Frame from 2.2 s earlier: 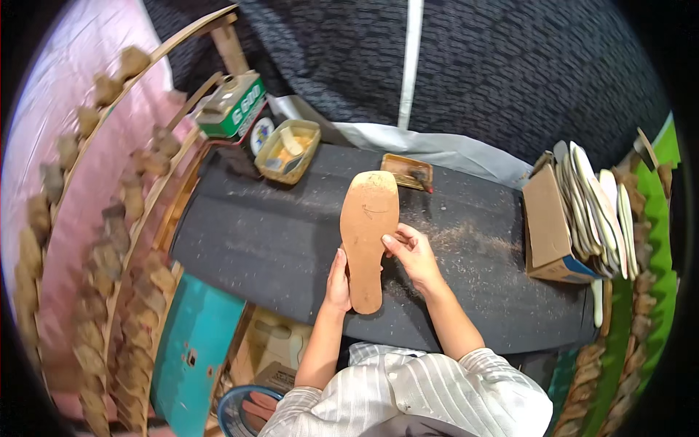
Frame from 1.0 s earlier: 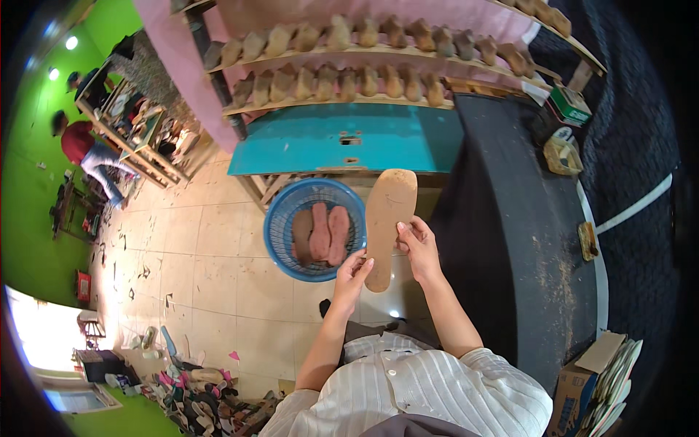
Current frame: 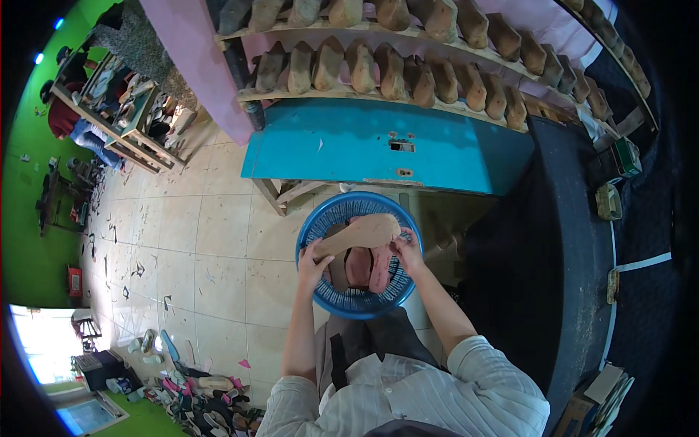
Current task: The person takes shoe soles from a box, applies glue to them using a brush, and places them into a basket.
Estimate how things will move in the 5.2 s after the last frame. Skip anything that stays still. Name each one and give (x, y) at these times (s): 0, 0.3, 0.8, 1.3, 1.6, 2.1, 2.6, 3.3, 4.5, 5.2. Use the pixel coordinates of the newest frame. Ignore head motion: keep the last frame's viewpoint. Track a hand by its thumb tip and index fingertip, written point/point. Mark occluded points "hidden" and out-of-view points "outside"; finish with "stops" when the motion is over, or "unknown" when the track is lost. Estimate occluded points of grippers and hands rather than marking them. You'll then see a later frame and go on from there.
left hand: (330, 258)/(320, 240) (335, 248)/(331, 228) (340, 245)/(337, 227) (340, 254)/(334, 245) (349, 269)/(345, 267) (432, 297)/(433, 291) (549, 330)/(551, 327) (585, 358)/(588, 357) (581, 367)/(584, 366) (594, 348)/(595, 346)
right hand: (395, 235)/(398, 229) (387, 240)/(396, 234) (384, 243)/(395, 225) (388, 255)/(397, 239) (418, 270)/(424, 261) (512, 349)/(514, 349) (568, 375)/(569, 376) (586, 418)/(588, 420) unknown

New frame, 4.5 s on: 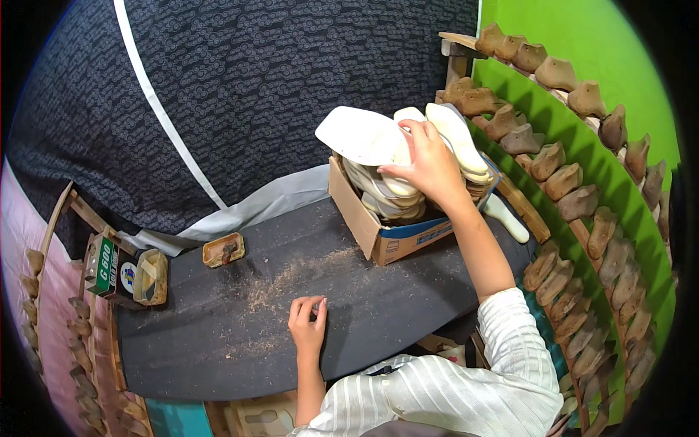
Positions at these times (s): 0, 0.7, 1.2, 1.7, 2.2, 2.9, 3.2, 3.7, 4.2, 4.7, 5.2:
white-edged shoe sole: (377, 140) (261, 256) (211, 305) (228, 317) (229, 319) (212, 317) stops
glue brush with red handle: (228, 252) (228, 252) (228, 252) (228, 252) (228, 252) (228, 252) (228, 252) (228, 248) (190, 288) (186, 321) (177, 315)
left hand: (323, 301)/(320, 298) (287, 307)/(286, 298) (198, 322)/(221, 301) (205, 320)/(231, 307) (206, 323)/(230, 312) (190, 326)/(215, 309) stops
right hand: (386, 168)/(403, 126) (282, 279)/(279, 230) (224, 351)/(208, 319) (207, 334)/(208, 297) (196, 329)/(196, 287) (238, 351)/(235, 354) (244, 276)/(237, 256) (235, 258)/(230, 247) (210, 299)/(194, 287) (208, 337)/(191, 322) (198, 330)/(183, 320)

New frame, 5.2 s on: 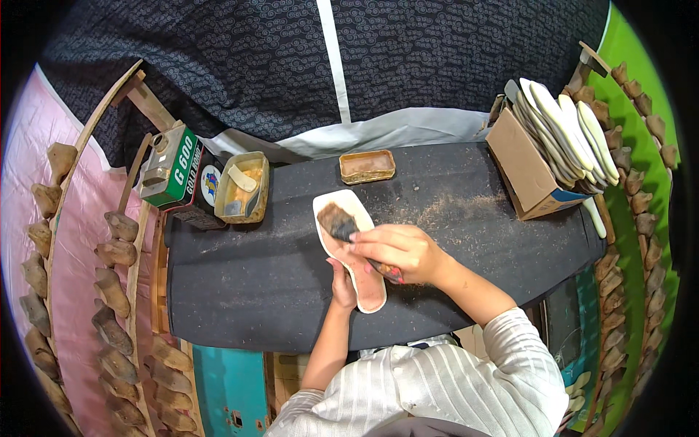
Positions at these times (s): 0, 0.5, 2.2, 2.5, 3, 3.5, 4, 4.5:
glue brush with red handle: (358, 240) (355, 234) (367, 225) (376, 242) (365, 244) (353, 230) (339, 244) (343, 261)
left hand: (321, 259)/(357, 239) (321, 257)/(358, 240) (310, 258)/(343, 231) (306, 257)/(338, 231) (309, 259)/(342, 234) (315, 257)/(344, 236) (319, 257)/(342, 240) (321, 258)/(344, 243)
right hand: (369, 261)/(359, 247) (365, 260)/(356, 243) (372, 253)/(369, 232) (377, 255)/(371, 239) (370, 261)/(363, 250) (363, 254)/(355, 238) (353, 265)/(344, 254) (352, 277)/(343, 265)

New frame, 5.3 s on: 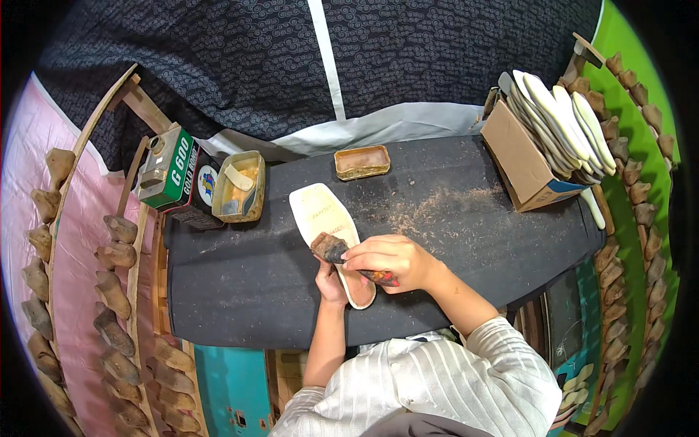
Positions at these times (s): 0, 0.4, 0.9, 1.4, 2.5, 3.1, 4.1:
white-edged shoe sole: (332, 240) (314, 243) (310, 230) (306, 217) (305, 220) (303, 222) (331, 219)
glue brush with red handle: (352, 261) (358, 287) (364, 288) (366, 284) (368, 288) (383, 288) (386, 267)
left hand: (311, 255)/(339, 241) (298, 254)/(331, 234) (289, 244)/(320, 218) (282, 231)/(310, 201) (280, 236)/(312, 205) (279, 236)/(308, 206) (305, 229)/(339, 207)
right hand: (367, 279)/(352, 266) (375, 301)/(356, 292) (374, 304)/(362, 294) (377, 301)/(366, 291) (379, 305)/(371, 295) (389, 302)/(381, 290) (393, 277)/(385, 268)

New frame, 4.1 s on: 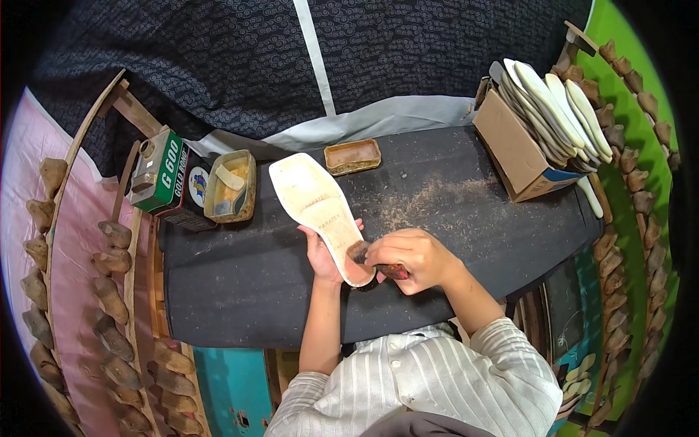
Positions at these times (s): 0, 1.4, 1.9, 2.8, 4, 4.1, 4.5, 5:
white-edged shoe sole: (322, 216) (322, 217) (324, 216) (307, 218) (326, 217) (327, 217) (341, 221) (316, 215)
glue brush with red handle: (378, 262) (365, 235) (369, 237) (357, 244) (371, 252) (373, 235) (369, 184) (365, 278)
left hand: (296, 227)/(329, 203) (298, 227)/(329, 203) (299, 227)/(330, 203) (280, 231)/(302, 203) (297, 226)/(331, 203) (299, 225)/(334, 203) (308, 224)/(350, 207) (290, 226)/(323, 203)
right hand: (386, 272)/(376, 264) (370, 249)/(364, 238) (370, 251)/(367, 236) (371, 265)/(360, 251) (382, 265)/(372, 256) (382, 248)/(372, 239) (376, 198)/(367, 186) (376, 284)/(363, 277)

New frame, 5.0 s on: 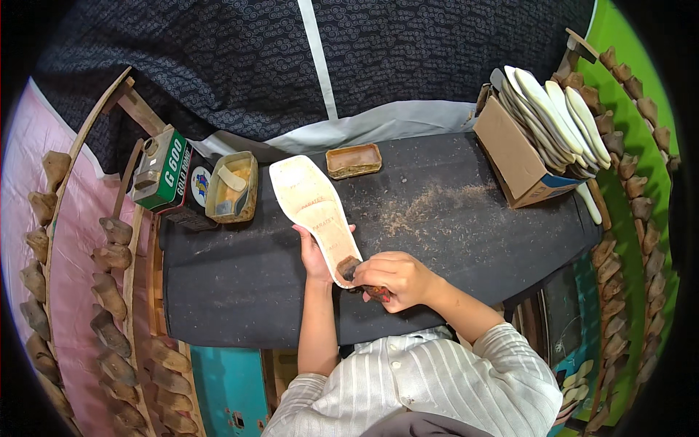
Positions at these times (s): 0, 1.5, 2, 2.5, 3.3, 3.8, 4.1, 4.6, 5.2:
white-edged shoe sole: (317, 217) (316, 220) (307, 222) (299, 221) (297, 221) (303, 220) (306, 220) (309, 220) (328, 219)
glue brush with red handle: (364, 280) (356, 272) (380, 281) (372, 278) (375, 285) (384, 187) (369, 149) (370, 160) (373, 160)
left hand: (290, 227)/(324, 206) (291, 225)/(323, 207) (280, 228)/(306, 206) (274, 231)/(298, 207) (270, 236)/(291, 207) (275, 233)/(304, 206) (282, 232)/(310, 207) (284, 232)/(313, 207) (299, 225)/(335, 208)
right hand: (375, 286)/(361, 279) (367, 288)/(355, 276) (385, 292)/(376, 280) (379, 289)/(370, 280) (388, 297)/(375, 288) (390, 192)/(384, 180) (371, 152)/(373, 146) (374, 165)/(375, 156) (378, 213)/(377, 203)

